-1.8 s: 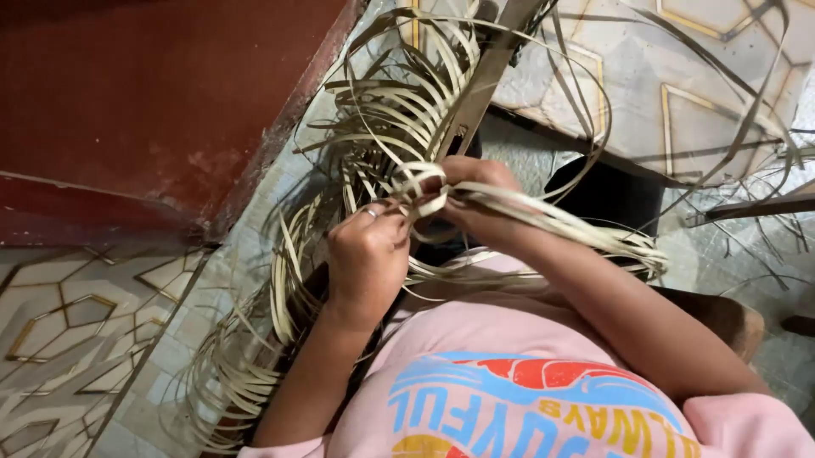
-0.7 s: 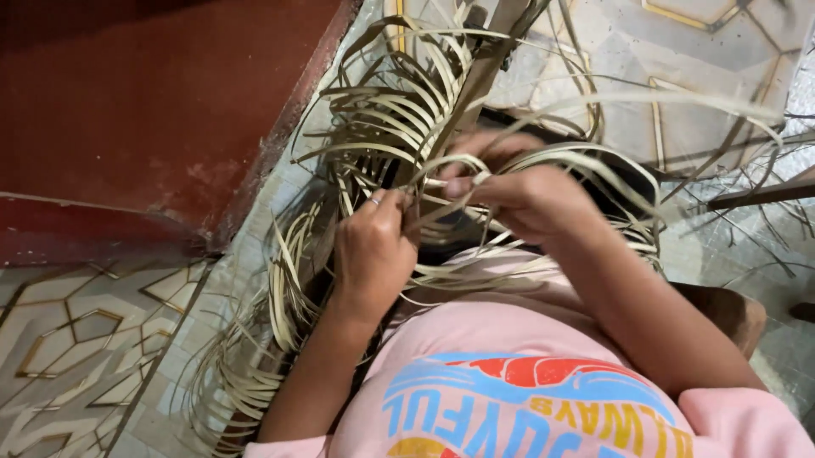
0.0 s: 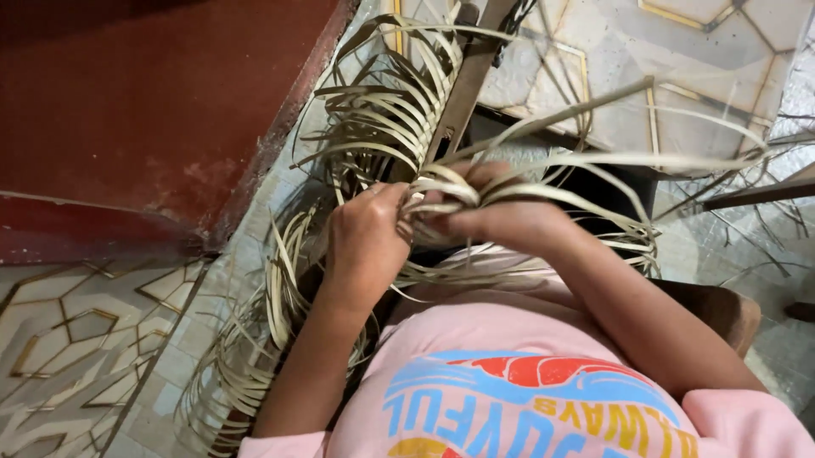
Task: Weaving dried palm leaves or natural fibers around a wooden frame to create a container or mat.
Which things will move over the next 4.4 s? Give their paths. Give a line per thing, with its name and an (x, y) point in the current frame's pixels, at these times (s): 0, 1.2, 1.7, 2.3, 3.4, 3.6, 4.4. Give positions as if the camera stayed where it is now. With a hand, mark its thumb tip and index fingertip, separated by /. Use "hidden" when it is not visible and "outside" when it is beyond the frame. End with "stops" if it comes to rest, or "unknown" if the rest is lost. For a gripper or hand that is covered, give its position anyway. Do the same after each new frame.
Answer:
dried palm leaf strips: (430, 188) (429, 161) (429, 180) (425, 157) (446, 173) (445, 171) (403, 164)
left hand: (412, 206)/(411, 201) (395, 190)/(403, 189) (406, 186)/(404, 187) (407, 176)/(406, 163) (399, 172)/(411, 173) (399, 176)/(406, 177) (332, 86)/(339, 91)
right hand: (424, 225)/(420, 203) (439, 162)/(443, 135) (435, 208)/(450, 199) (423, 168)/(430, 143) (490, 309)/(441, 235) (498, 223)/(450, 190) (562, 221)/(548, 212)

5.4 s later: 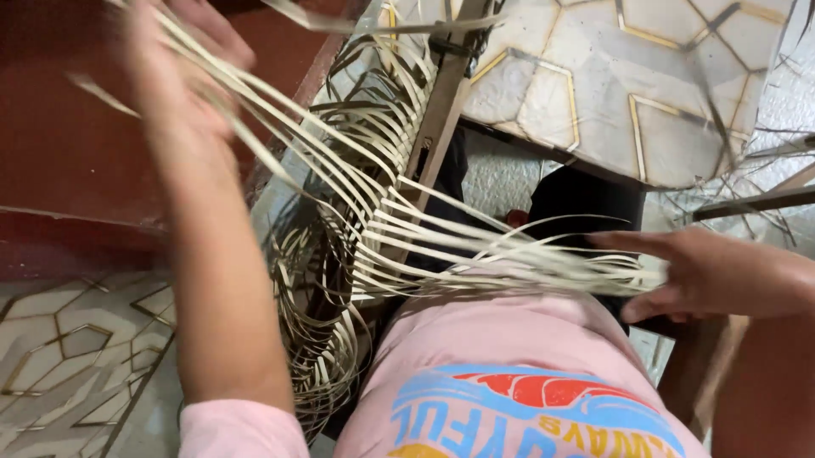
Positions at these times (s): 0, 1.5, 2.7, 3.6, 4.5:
dried palm leaf strips: (376, 210) (392, 223) (382, 220) stops
left hand: (164, 2)/(222, 20) (373, 253)/(376, 250) (356, 271)/(359, 287) (367, 275)/(363, 296) (320, 270)/(354, 260)
right hand: (627, 313)/(599, 242) (446, 182)/(459, 190) (404, 213)/(397, 193) (398, 214)/(404, 211) (399, 215)/(404, 209)

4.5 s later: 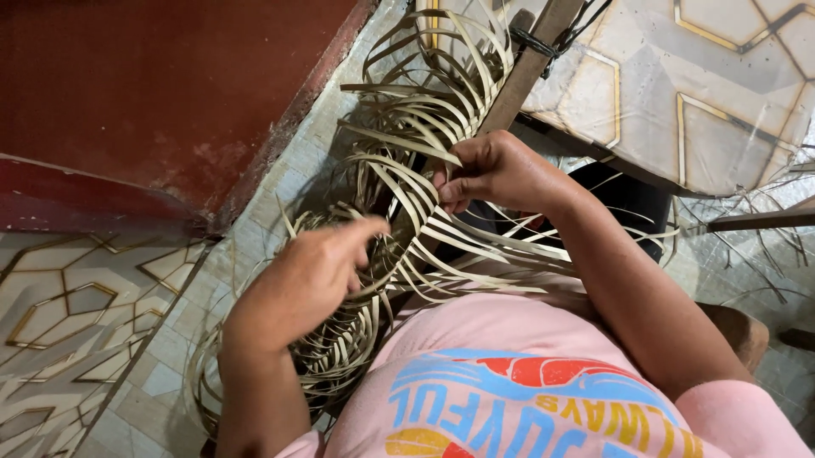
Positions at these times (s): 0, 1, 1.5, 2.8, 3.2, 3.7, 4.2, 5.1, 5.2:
dried palm leaf strips: (410, 207) (416, 207) (416, 207) (414, 202) (419, 197) (417, 195) (423, 198) (428, 188) (429, 185)
left hand: (349, 250)/(383, 243) (386, 261)/(377, 292) (378, 283)/(378, 274) (398, 252)/(394, 268) (406, 254)/(400, 268) (401, 254)/(393, 273) (384, 226)/(393, 235) (421, 199)/(425, 194) (405, 198)/(417, 196)
right hand: (434, 200)/(439, 194) (438, 208)/(437, 198) (440, 203)/(440, 198) (440, 176)/(441, 168) (453, 180)/(451, 176) (442, 179)/(447, 179) (482, 160)/(472, 150) (451, 173)/(448, 162) (451, 177)/(453, 164)

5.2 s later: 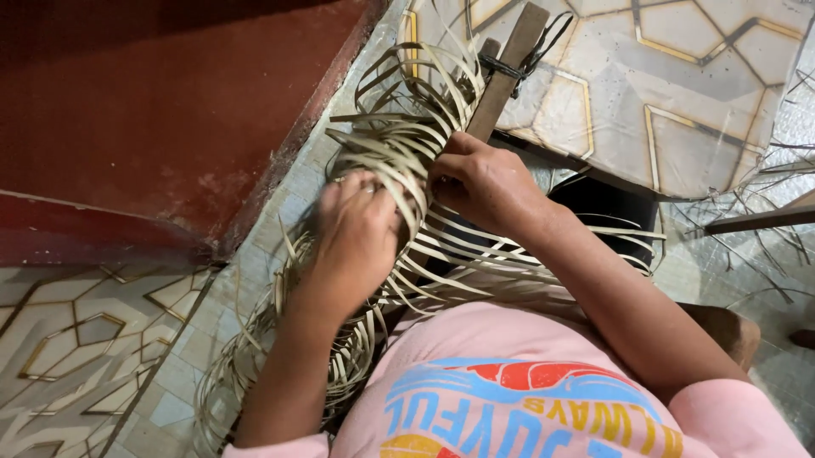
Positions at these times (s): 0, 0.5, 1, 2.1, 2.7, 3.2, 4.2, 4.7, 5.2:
dried palm leaf strips: (410, 201) (401, 169) (399, 188) (399, 168) (425, 172) (411, 203) (401, 200) (405, 187) (410, 177)
left hand: (387, 214)/(399, 212) (431, 227)/(464, 171) (478, 295)/(437, 177) (463, 213)/(429, 214) (422, 209)/(424, 218) (387, 256)/(384, 261) (394, 230)/(388, 223) (406, 215)/(401, 215) (405, 223)/(407, 219)
right hand: (432, 193)/(432, 180) (471, 199)/(473, 191) (514, 271)/(511, 268) (422, 161)/(430, 161) (440, 134)/(446, 133) (445, 154)/(453, 148) (421, 204)/(418, 201) (421, 204)/(418, 199) (414, 197)/(418, 192)

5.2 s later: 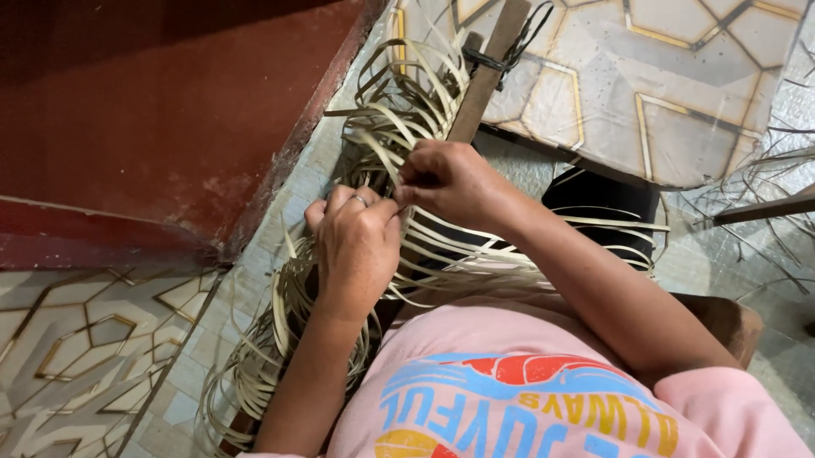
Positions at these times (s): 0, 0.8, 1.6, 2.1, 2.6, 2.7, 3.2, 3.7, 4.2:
dried palm leaf strips: (395, 176) (408, 184) (398, 178) (407, 182) (417, 179) (416, 179) (414, 177) (405, 169) (411, 169)
left hand: (392, 222)/(395, 217) (397, 215)/(405, 218) (381, 216)/(396, 215) (402, 217)/(400, 214) (405, 208)/(402, 212) (404, 210)/(404, 212) (401, 211)/(403, 214) (404, 209)/(404, 200) (411, 204)/(404, 215)
right hand: (398, 196)/(403, 191) (424, 211)/(432, 211) (411, 196)/(418, 198) (443, 247)/(445, 244) (440, 222)/(444, 209) (425, 227)/(431, 221) (463, 149)/(463, 142) (412, 190)/(424, 186) (432, 152)/(439, 149)

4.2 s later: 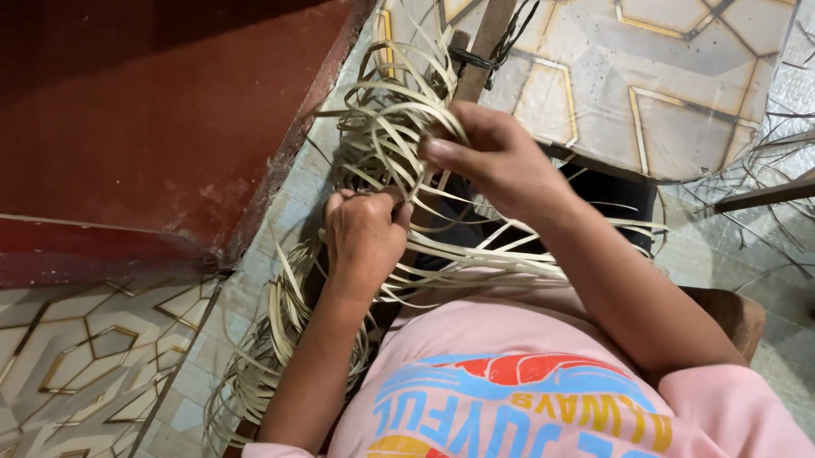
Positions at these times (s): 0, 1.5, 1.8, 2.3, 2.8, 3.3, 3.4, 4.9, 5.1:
dried palm leaf strips: (401, 172) (411, 164) (417, 152) (426, 160) (424, 155) (424, 144) (426, 145) (433, 149) (431, 158)
left hand: (404, 207)/(397, 218) (409, 199)/(401, 206) (413, 196)/(404, 206) (412, 188)/(407, 196) (409, 187)/(407, 188) (418, 185)/(411, 193) (412, 182)/(404, 192) (418, 180)/(414, 181) (404, 149)/(403, 167)
right hand: (420, 155)/(428, 152) (420, 186)/(427, 171) (447, 175)/(439, 154) (454, 187)/(465, 177) (432, 193)/(426, 199) (445, 147)/(442, 142) (448, 148)/(451, 119) (439, 238)/(431, 218) (488, 213)/(483, 195)

